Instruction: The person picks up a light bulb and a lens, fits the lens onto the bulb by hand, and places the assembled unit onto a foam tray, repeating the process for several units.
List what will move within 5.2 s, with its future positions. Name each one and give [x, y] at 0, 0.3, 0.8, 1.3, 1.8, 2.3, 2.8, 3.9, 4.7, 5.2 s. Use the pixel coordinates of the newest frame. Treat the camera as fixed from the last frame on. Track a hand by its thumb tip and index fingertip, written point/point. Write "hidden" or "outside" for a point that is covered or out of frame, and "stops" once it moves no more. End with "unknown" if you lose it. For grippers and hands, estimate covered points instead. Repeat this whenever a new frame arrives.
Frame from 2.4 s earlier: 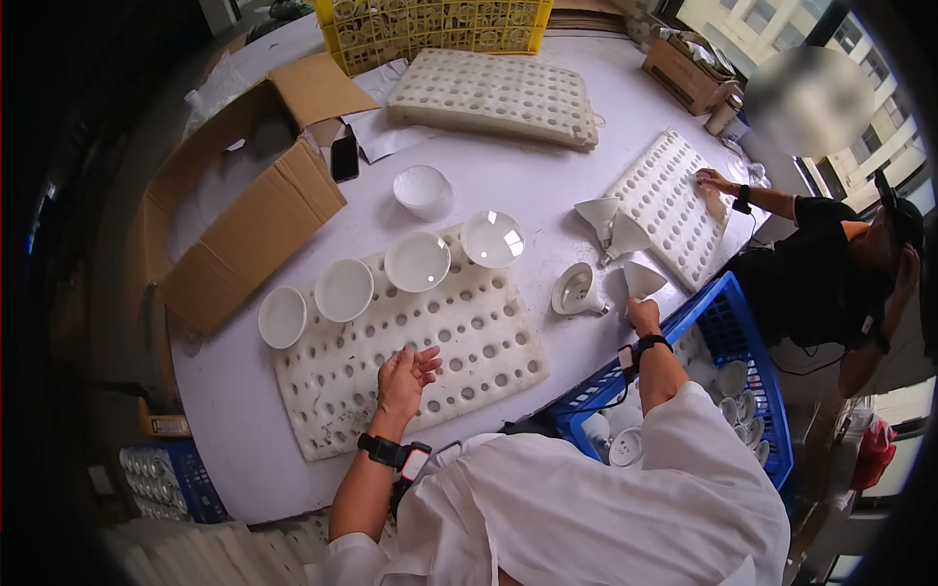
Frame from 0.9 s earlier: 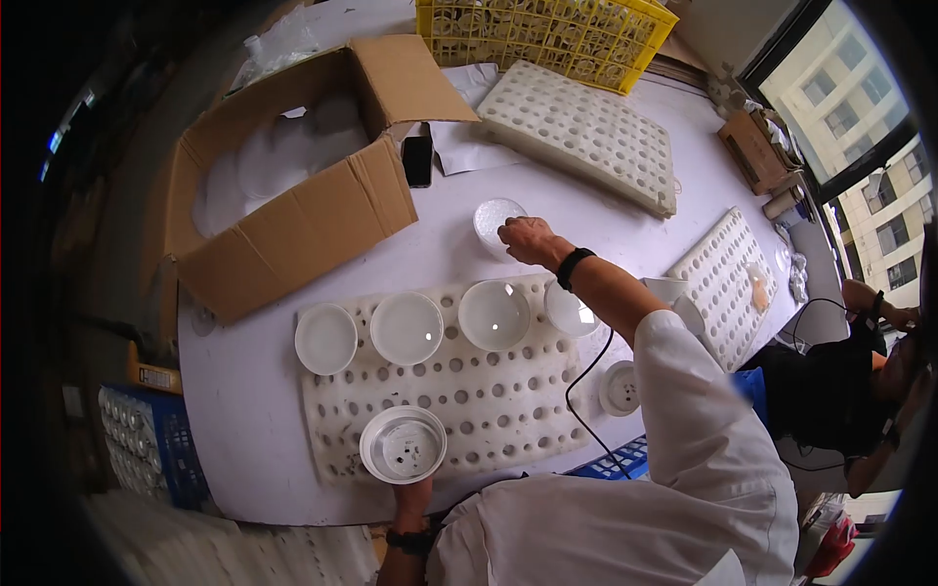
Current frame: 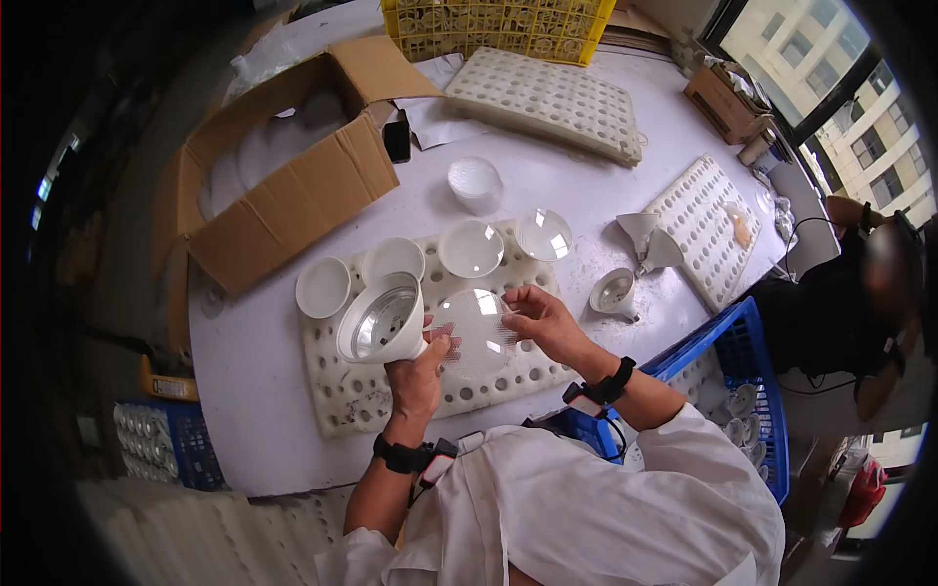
white cone-shaped light bulb: [384, 322] [404, 337] [422, 362] [438, 374] [441, 369] [444, 372] [454, 374] [409, 377] [405, 375] [405, 395]
clear round lens: [473, 331] [477, 354] [470, 358] [438, 383] [451, 365] [456, 366] [465, 369] [402, 377] [396, 374] [405, 395]
left hand: [442, 339]/[430, 316] [452, 362]/[439, 335] [437, 389]/[429, 364] [430, 394]/[419, 373] [438, 399]/[423, 377] [463, 412]/[422, 352] [469, 413]/[421, 349] [381, 382]/[400, 350] [384, 376]/[397, 353] [395, 400]/[377, 366]
right hand: [502, 324]/[500, 297] [485, 401]/[460, 334] [480, 427]/[456, 323] [461, 445]/[409, 356] [463, 434]/[425, 338] [460, 415]/[432, 341] [460, 416]/[438, 350] [427, 404]/[412, 345] [424, 394]/[417, 350] [412, 409]/[405, 363]

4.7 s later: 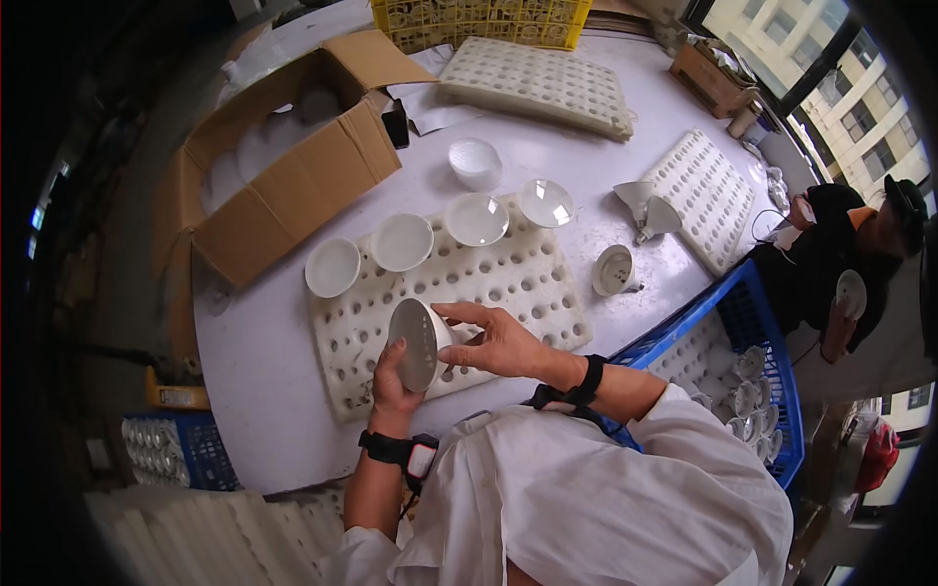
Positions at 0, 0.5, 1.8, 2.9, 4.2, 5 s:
white cone-shaped light bulb: [421, 344] [421, 367] [341, 332] stops
white cone-shaped light bulb: [614, 271] [614, 271] [615, 274] [409, 342] [382, 299] [443, 289]
clear round lens: [412, 344] [421, 367] [340, 332] stops
clear round lens: hidden hidden hidden [470, 140] [462, 180] [517, 314]
left hand: [402, 342]/[413, 321] [413, 367]/[393, 338] [338, 388]/[349, 387] [456, 357]/[444, 331] [421, 316]/[415, 294] [490, 312]/[478, 295]
right hand: [444, 353]/[435, 311] [432, 374]/[421, 329] [636, 287]/[634, 273] [467, 164]/[466, 150] [489, 160]/[444, 180] [519, 363]/[498, 294]

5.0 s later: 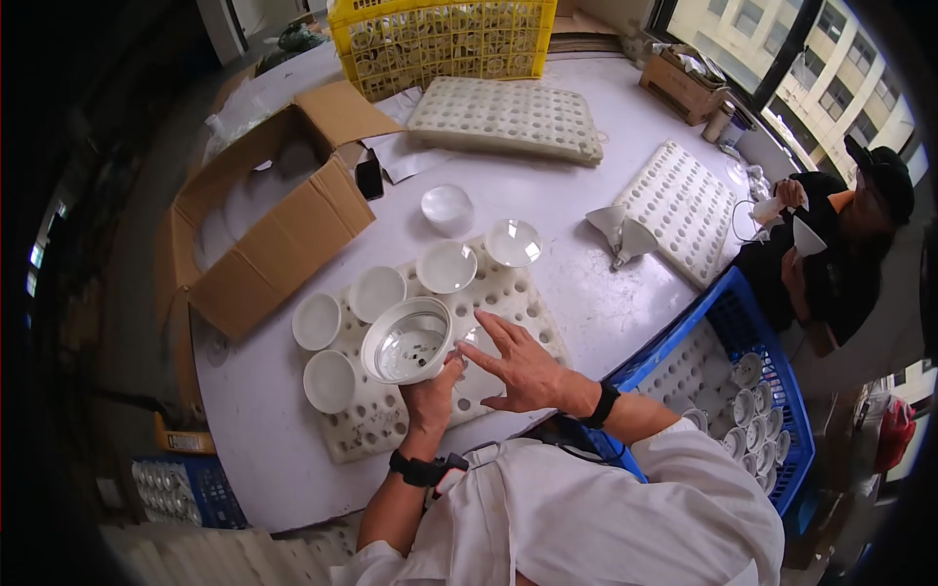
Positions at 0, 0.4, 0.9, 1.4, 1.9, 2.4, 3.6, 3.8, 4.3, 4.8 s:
white cone-shaped light bulb: [407, 341] [435, 347] [474, 365] [456, 364] [468, 358] [469, 356] [454, 347] [456, 356] [458, 355] [469, 351]
clear round lens: [481, 359] [521, 343] [482, 369] [464, 358] [480, 350] [479, 350] [454, 346] [455, 356] [446, 354] [456, 349]
left hand: [456, 359]/[444, 344] [456, 367]/[447, 348] [467, 383]/[455, 357] [469, 385]/[454, 359] [481, 393]/[465, 348] [514, 386]/[457, 327] [439, 351]/[452, 330] [450, 363]/[449, 335] [419, 355]/[441, 340] [431, 354]/[455, 343]
right hand: [489, 404]/[458, 343] [516, 386]/[506, 302] [497, 406]/[469, 313] [489, 398]/[472, 309] [488, 394]/[479, 312] [491, 392]/[481, 316] [486, 344]/[477, 325] [474, 367]/[474, 318] [460, 385]/[453, 319] [463, 395]/[464, 305]

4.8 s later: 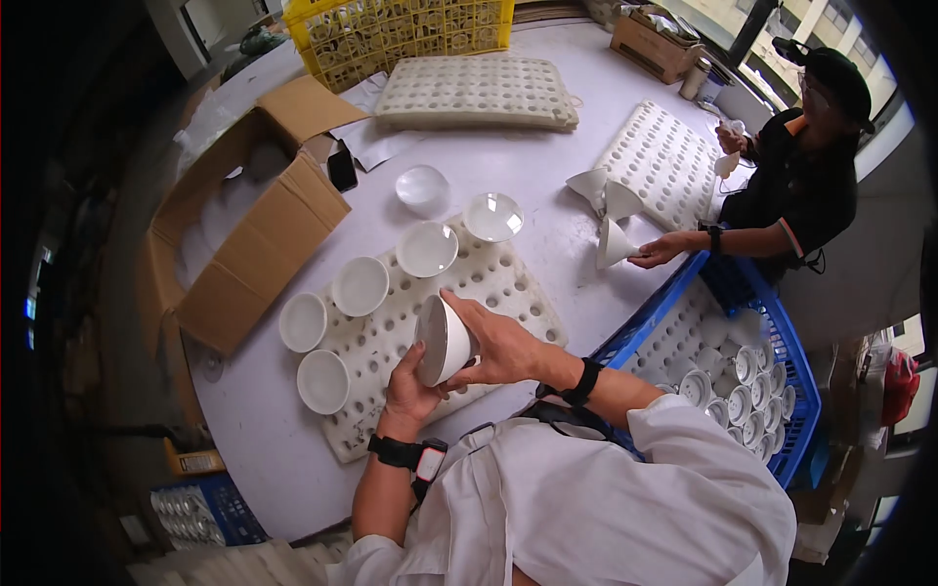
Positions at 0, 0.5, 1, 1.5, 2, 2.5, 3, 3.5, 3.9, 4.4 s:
white cone-shaped light bulb: [446, 340] [421, 359] [424, 330] [425, 375] [388, 346] [355, 351] stops
white cone-shaped light bulb: [614, 245] [614, 245] [614, 245] [614, 245] [614, 245] [614, 245] [614, 245] [595, 243] [539, 247] [419, 369]
clear round lens: [431, 340] [413, 364] [435, 350] [425, 375] [387, 345] [354, 351] stops
white perforated foam tray: [428, 337] [428, 337] [428, 337] [428, 337] [428, 337] [427, 343] [399, 345] [406, 337] stops
left hand: [418, 342]/[442, 328] [413, 372]/[416, 327] [434, 360]/[407, 324] [422, 380]/[400, 359] [372, 356]/[378, 356] [421, 431]/[392, 388] [392, 438]/[379, 410] [399, 418]/[399, 422] [466, 371]/[455, 351] [464, 346]/[448, 324]
right hand: [455, 381]/[445, 288] [467, 374]/[428, 343] [450, 358]/[433, 307] [441, 376]/[427, 347] [431, 343]/[431, 318] [497, 298]/[521, 281] [566, 279]/[579, 291] [613, 263]/[609, 243] [548, 281]/[544, 261] [472, 236]/[466, 225]

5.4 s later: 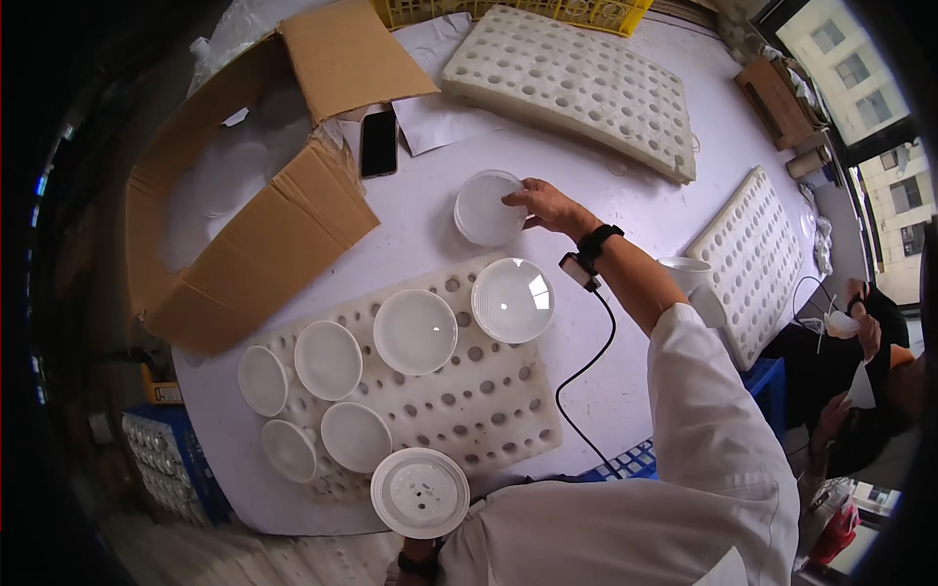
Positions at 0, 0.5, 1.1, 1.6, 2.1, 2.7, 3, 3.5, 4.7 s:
white cone-shaped light bulb: [419, 492] [412, 479] hidden hidden hidden hidden hidden [455, 549] [454, 562]
clear round lens: hidden hidden hidden [605, 408] [631, 504] outside outside outside outside
stack of clear lenses: [491, 208] [619, 360] [610, 385] stops
left hand: [434, 455]/[424, 436] [440, 508]/[437, 492] unknown
right hand: [507, 199]/[508, 196] [631, 378]/[643, 349] [591, 423]/[608, 385] [588, 393]/[612, 354] [589, 458]/[635, 427] outside/[713, 570] [706, 546]/[646, 493] outside/[545, 543] [483, 572]/[468, 530]

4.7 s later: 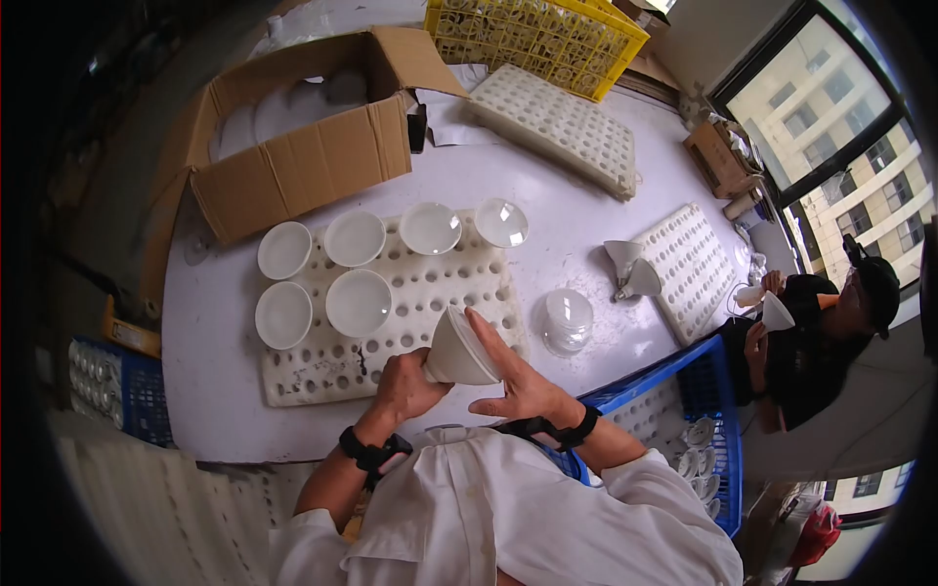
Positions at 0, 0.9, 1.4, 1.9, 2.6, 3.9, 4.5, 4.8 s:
white cone-shaped light bulb: [457, 350] [462, 345] [472, 336] [480, 356] [442, 295] stops
white cone-shaped light bulb: hidden [617, 301] [617, 301] [617, 301] [617, 301] [560, 305] [436, 348] [433, 348]
clear round lens: [475, 344] [479, 338] [490, 336] [481, 355] [445, 293] stops
left hand: [453, 379]/[442, 360] [454, 370]/[443, 353] [440, 340]/[445, 318] [464, 383]/[452, 332] [438, 289]/[426, 285] [531, 364]/[529, 338] [448, 379]/[448, 356] [444, 382]/[443, 360]
right hand: [472, 409]/[473, 315] [470, 391]/[477, 314] [508, 328]/[494, 296] [494, 348]/[481, 325] [458, 293]/[468, 274] [554, 350]/[557, 336] [549, 317]/[569, 288] [553, 312]/[575, 279]

